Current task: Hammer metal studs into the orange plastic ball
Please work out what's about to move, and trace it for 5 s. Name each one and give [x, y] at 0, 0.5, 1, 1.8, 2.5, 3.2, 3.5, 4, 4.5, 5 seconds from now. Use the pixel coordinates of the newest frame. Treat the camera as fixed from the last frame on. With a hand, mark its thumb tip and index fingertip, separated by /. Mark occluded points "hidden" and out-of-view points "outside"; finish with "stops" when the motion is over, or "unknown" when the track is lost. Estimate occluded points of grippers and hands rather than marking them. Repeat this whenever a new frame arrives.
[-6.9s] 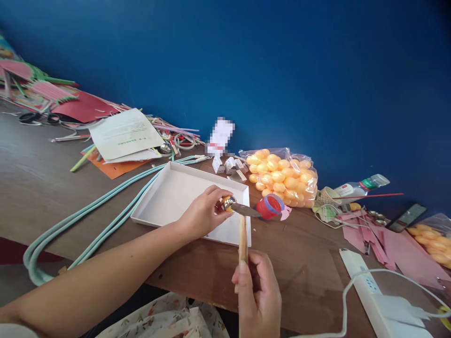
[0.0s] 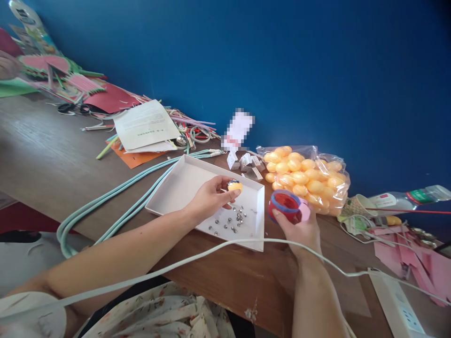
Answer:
orange plastic ball with metal studs: [235, 188] [227, 178] [221, 171] [230, 179] [228, 177] [233, 186] [235, 187] [237, 191] stops
red cup with blue rim: [285, 207] [288, 216] stops
left hand: [241, 190]/[236, 184] [234, 181]/[229, 174] [228, 173]/[222, 163] [234, 182]/[230, 172] [233, 180]/[229, 171] [239, 188]/[235, 180] [241, 191]/[237, 183] [240, 198]/[237, 185] [240, 202]/[239, 184] [243, 204]/[241, 186]
right hand: [276, 210]/[291, 198] [284, 207]/[320, 192] [220, 209]/[214, 203] [224, 207]/[221, 202] [229, 205]/[223, 203] [246, 210]/[248, 206] [252, 203]/[249, 204] [253, 204]/[251, 208] [254, 204]/[251, 206] [253, 208]/[251, 207]

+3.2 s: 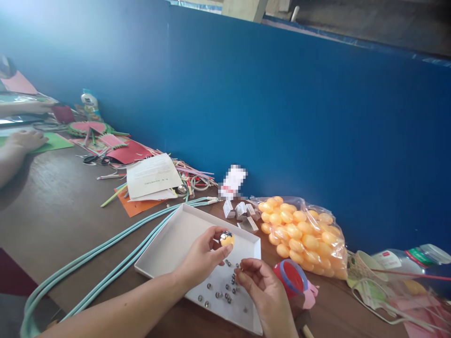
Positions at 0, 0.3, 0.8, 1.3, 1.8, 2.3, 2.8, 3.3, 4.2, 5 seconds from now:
orange plastic ball with metal studs: [227, 241] [228, 243] [231, 247] [231, 249] [233, 251] [234, 257] [233, 258] stops
left hand: [232, 244]/[229, 234] [234, 248]/[231, 237] [233, 256]/[231, 240] [234, 260]/[233, 238] [236, 263]/[235, 241] [237, 269]/[238, 247] [235, 269]/[240, 248] [232, 271]/[240, 251] stops
right hand: [239, 272]/[242, 267] [246, 264]/[243, 264] [247, 265]/[245, 269] [247, 265]/[245, 266] [246, 270]/[245, 268] [242, 271]/[242, 272] stops

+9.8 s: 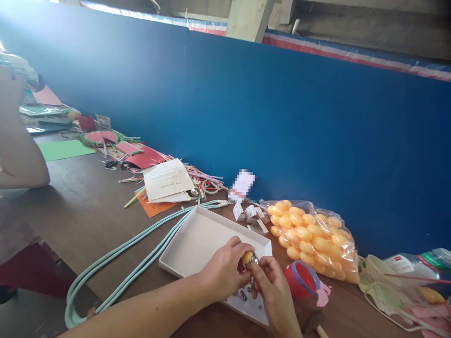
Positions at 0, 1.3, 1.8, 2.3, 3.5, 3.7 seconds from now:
hammer with wooden handle: [322, 331] [322, 331] [299, 332] [280, 332] [270, 317] [270, 316]
left hand: [249, 274]/[255, 255] [249, 265]/[253, 249] [249, 265]/[252, 247] stops

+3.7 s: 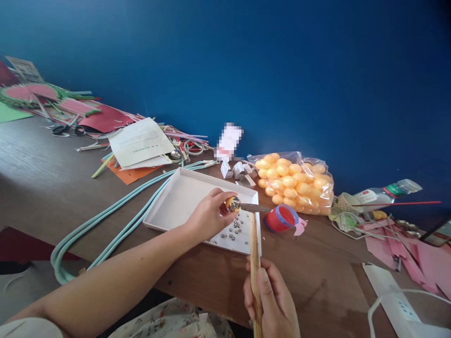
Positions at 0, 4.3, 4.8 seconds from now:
hammer with wooden handle: [254, 249] [272, 264] [312, 275]
right hand: [262, 268]/[250, 266] [277, 293]/[273, 283] [326, 307]/[326, 295]

